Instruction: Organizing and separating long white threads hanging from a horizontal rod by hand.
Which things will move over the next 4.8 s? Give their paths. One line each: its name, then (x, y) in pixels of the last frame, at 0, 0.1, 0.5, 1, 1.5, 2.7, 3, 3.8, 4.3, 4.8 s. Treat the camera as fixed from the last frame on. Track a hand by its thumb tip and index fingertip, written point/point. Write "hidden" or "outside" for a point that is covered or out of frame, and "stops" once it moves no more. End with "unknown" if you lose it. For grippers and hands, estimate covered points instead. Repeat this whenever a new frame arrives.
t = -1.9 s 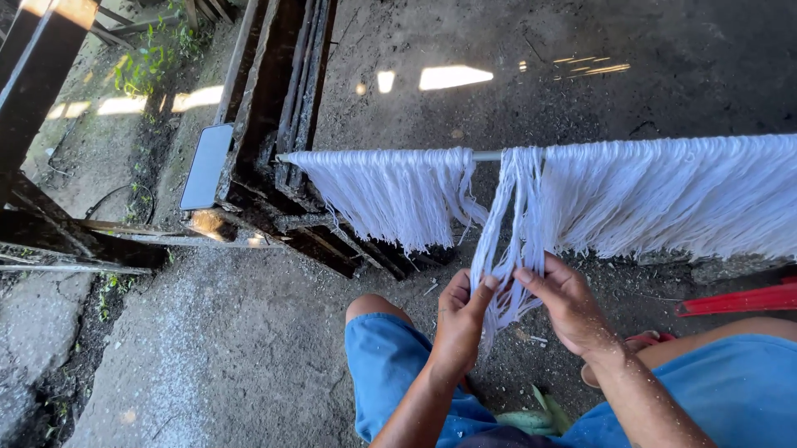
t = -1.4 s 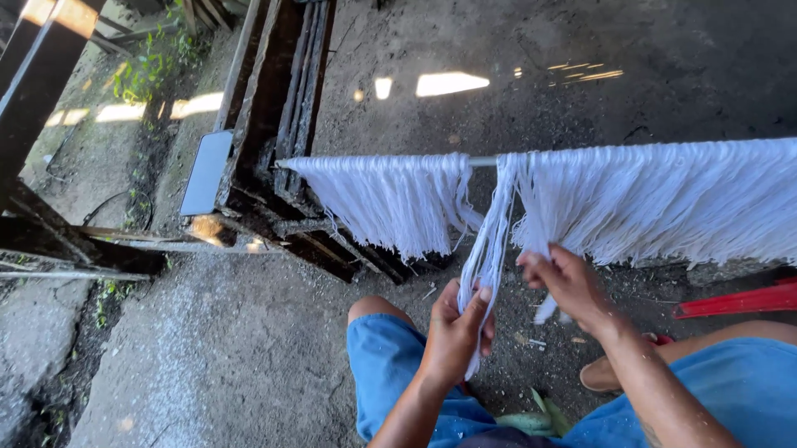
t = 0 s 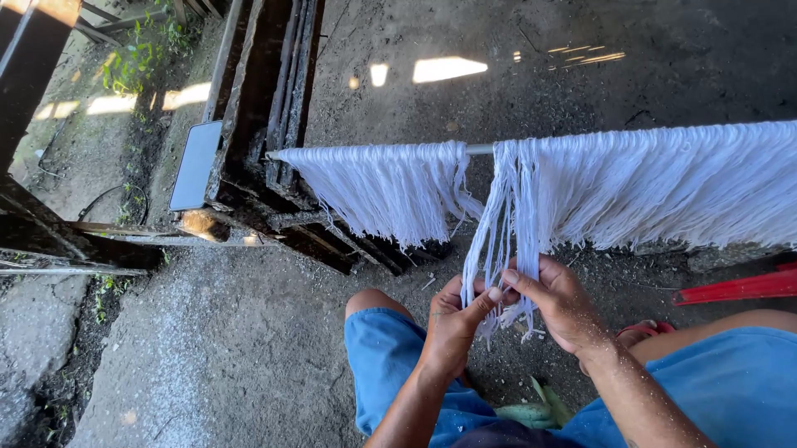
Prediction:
bunch of long white threads: (507, 230) (505, 229) (506, 230) (509, 231) (513, 226) (524, 227) (514, 223) (511, 224) (525, 227) (516, 227)
left hand: (497, 292)/(492, 293) (480, 288)/(476, 291) (497, 300)/(487, 289) (483, 293)/(484, 306) (516, 303)/(494, 306) (519, 255)/(518, 263) (495, 269)/(494, 274) (504, 287)/(495, 294) (462, 276)/(460, 285) (456, 276)/(456, 286)
right hand: (510, 275)/(505, 276) (522, 273)/(519, 273) (519, 262)/(510, 261) (515, 278)/(496, 274) (502, 261)/(500, 256) (520, 265)/(519, 268) (532, 250)/(536, 260) (519, 252)/(505, 243) (536, 250)/(531, 241) (506, 258)/(504, 265)

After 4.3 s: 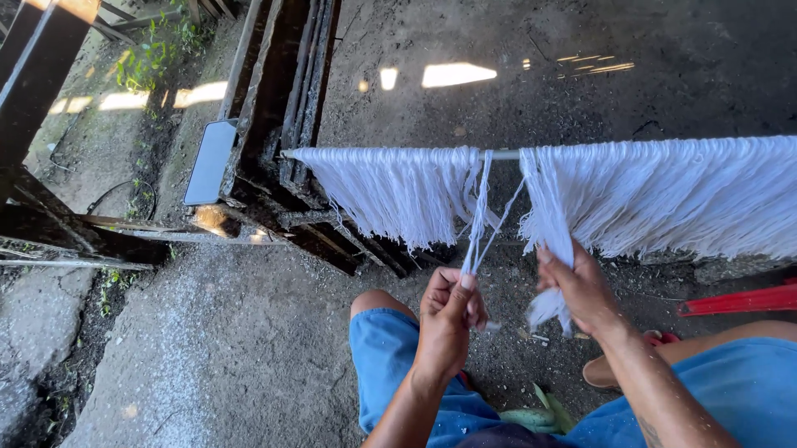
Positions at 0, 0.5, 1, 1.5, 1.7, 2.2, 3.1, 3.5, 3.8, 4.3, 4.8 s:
bunch of long white threads: (536, 230) (527, 230) (515, 218) (517, 208) (515, 198) (520, 229) (547, 231) (547, 198) (474, 194) (503, 218) (512, 235)
left hand: (470, 278)/(468, 288) (465, 278)/(464, 288) (474, 286)/(475, 290) (478, 292)/(477, 306) (478, 304)/(477, 318) (491, 295)/(491, 300) (522, 321)/(517, 327) (458, 183)/(459, 169) (455, 150)/(455, 142) (509, 252)/(500, 246) (514, 274)/(508, 273)
right hand: (544, 255)/(539, 246) (514, 263)/(512, 269) (507, 237)/(496, 202) (514, 233)/(513, 251) (517, 218)/(519, 213) (492, 272)/(496, 288) (555, 276)/(561, 293) (528, 274)/(534, 259) (492, 164)/(479, 162) (501, 287)/(488, 310) (517, 250)/(512, 258)

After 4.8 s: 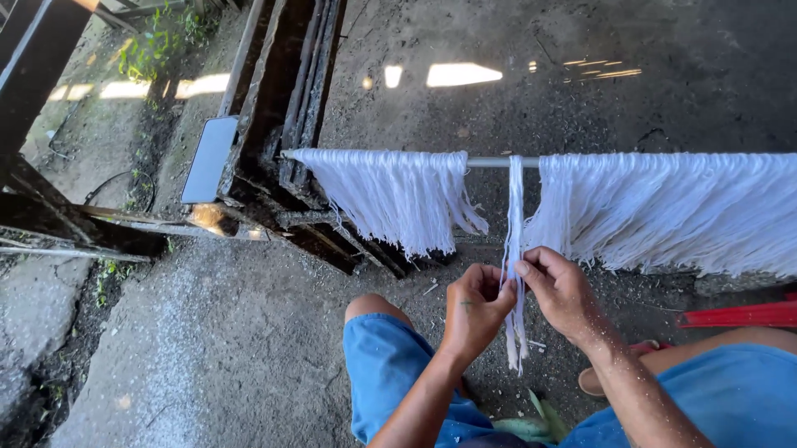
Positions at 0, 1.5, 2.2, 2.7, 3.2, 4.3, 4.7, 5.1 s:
bunch of long white threads: (514, 246) (519, 245) (515, 238) (511, 244) (511, 246) outside (626, 327) (485, 260)
left hand: (515, 285)/(508, 283) (486, 265)/(489, 266) (508, 288)/(516, 299) (509, 268)/(508, 270) (516, 280)/(507, 284) (691, 398)/(676, 383) (588, 382)/(582, 368) (470, 301)/(469, 306)
right hand: (518, 260)/(513, 269) (529, 274)/(524, 278) (515, 253)/(501, 256) (525, 334)/(526, 293) (529, 270)/(525, 273) (483, 339)/(486, 323) (506, 327)/(495, 332) (495, 290)/(490, 297)

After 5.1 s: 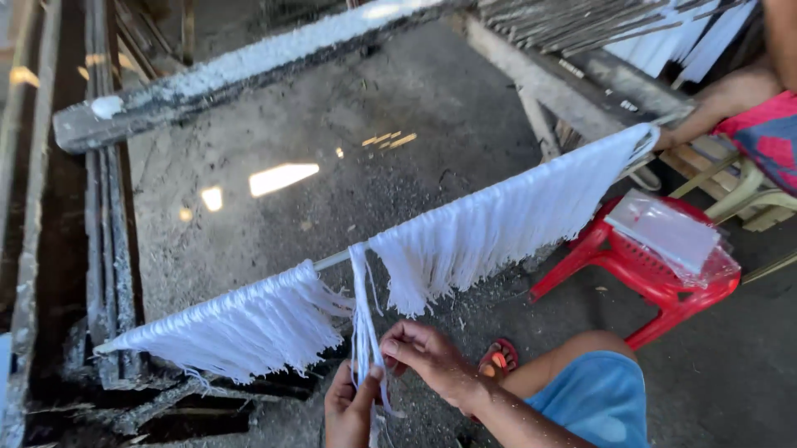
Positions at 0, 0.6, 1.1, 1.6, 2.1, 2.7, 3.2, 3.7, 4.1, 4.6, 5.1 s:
left hand: (376, 368)/(377, 373) (366, 353)/(367, 352) (366, 364)/(371, 359) (351, 374)/(361, 385) (375, 382)/(388, 390) (372, 373)/(371, 376) (351, 386)/(352, 410) (344, 393)/(352, 412) (360, 387)/(360, 397) (364, 396)/(366, 411) (360, 369)/(363, 378)
right hand: (385, 346)/(384, 353) (412, 236)/(415, 204) (395, 263)/(407, 251) (400, 334)/(398, 340) (373, 339)/(362, 346) (371, 358)/(372, 349) (408, 322)/(396, 319) (396, 333)/(402, 337) (365, 370)/(363, 371) (383, 349)/(368, 343) (362, 358)/(365, 362)

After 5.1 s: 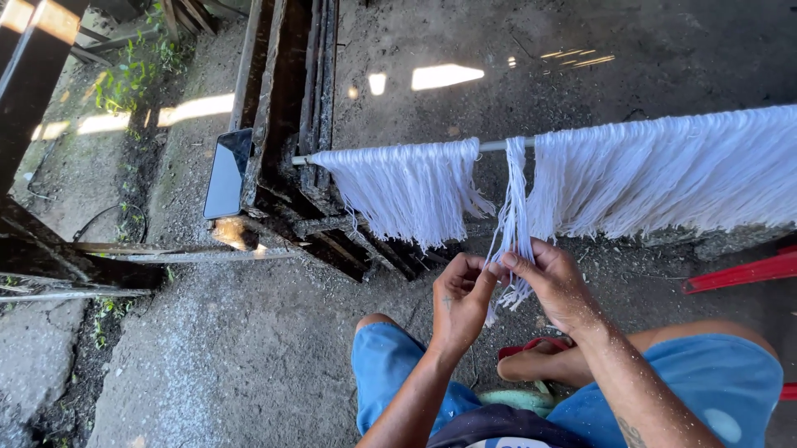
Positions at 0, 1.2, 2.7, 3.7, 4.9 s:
bunch of long white threads: (514, 224) (513, 230) (519, 220) (508, 215) (539, 185)
left hand: (500, 263)/(497, 273) (494, 267)/(495, 274) (506, 274)/(508, 279) (486, 248)/(490, 261) (457, 175)/(461, 154)
right hand: (501, 254)/(502, 260) (530, 266)/(535, 263) (522, 244)/(514, 247) (526, 222)/(528, 216) (514, 232)/(514, 229)

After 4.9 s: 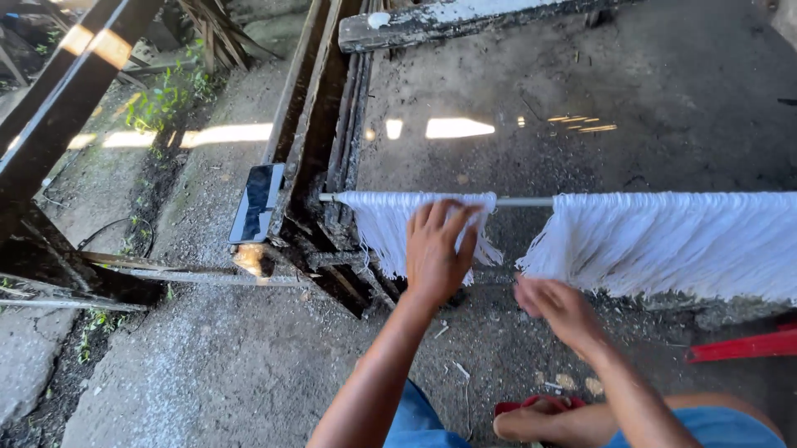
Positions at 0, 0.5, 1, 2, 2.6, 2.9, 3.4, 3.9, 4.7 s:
bunch of long white threads: (548, 243) (492, 245) (505, 254) (496, 251) (453, 300) (440, 312) (511, 282) stops
left hand: (474, 228)/(479, 209) (479, 209)/(482, 199) (480, 223)/(480, 199) (496, 284)/(506, 272) (400, 330)/(408, 339) (445, 323)/(444, 320) (502, 291)/(509, 309) (507, 304)/(511, 309) (519, 302)/(511, 309)
right hand: (523, 286)/(522, 283) (523, 213)/(521, 209) (523, 232)/(514, 248) (503, 266)/(510, 281) (448, 318)/(439, 350) (439, 348)/(437, 377) (527, 293)/(524, 295) (516, 306)/(517, 318) (517, 299)/(517, 329)

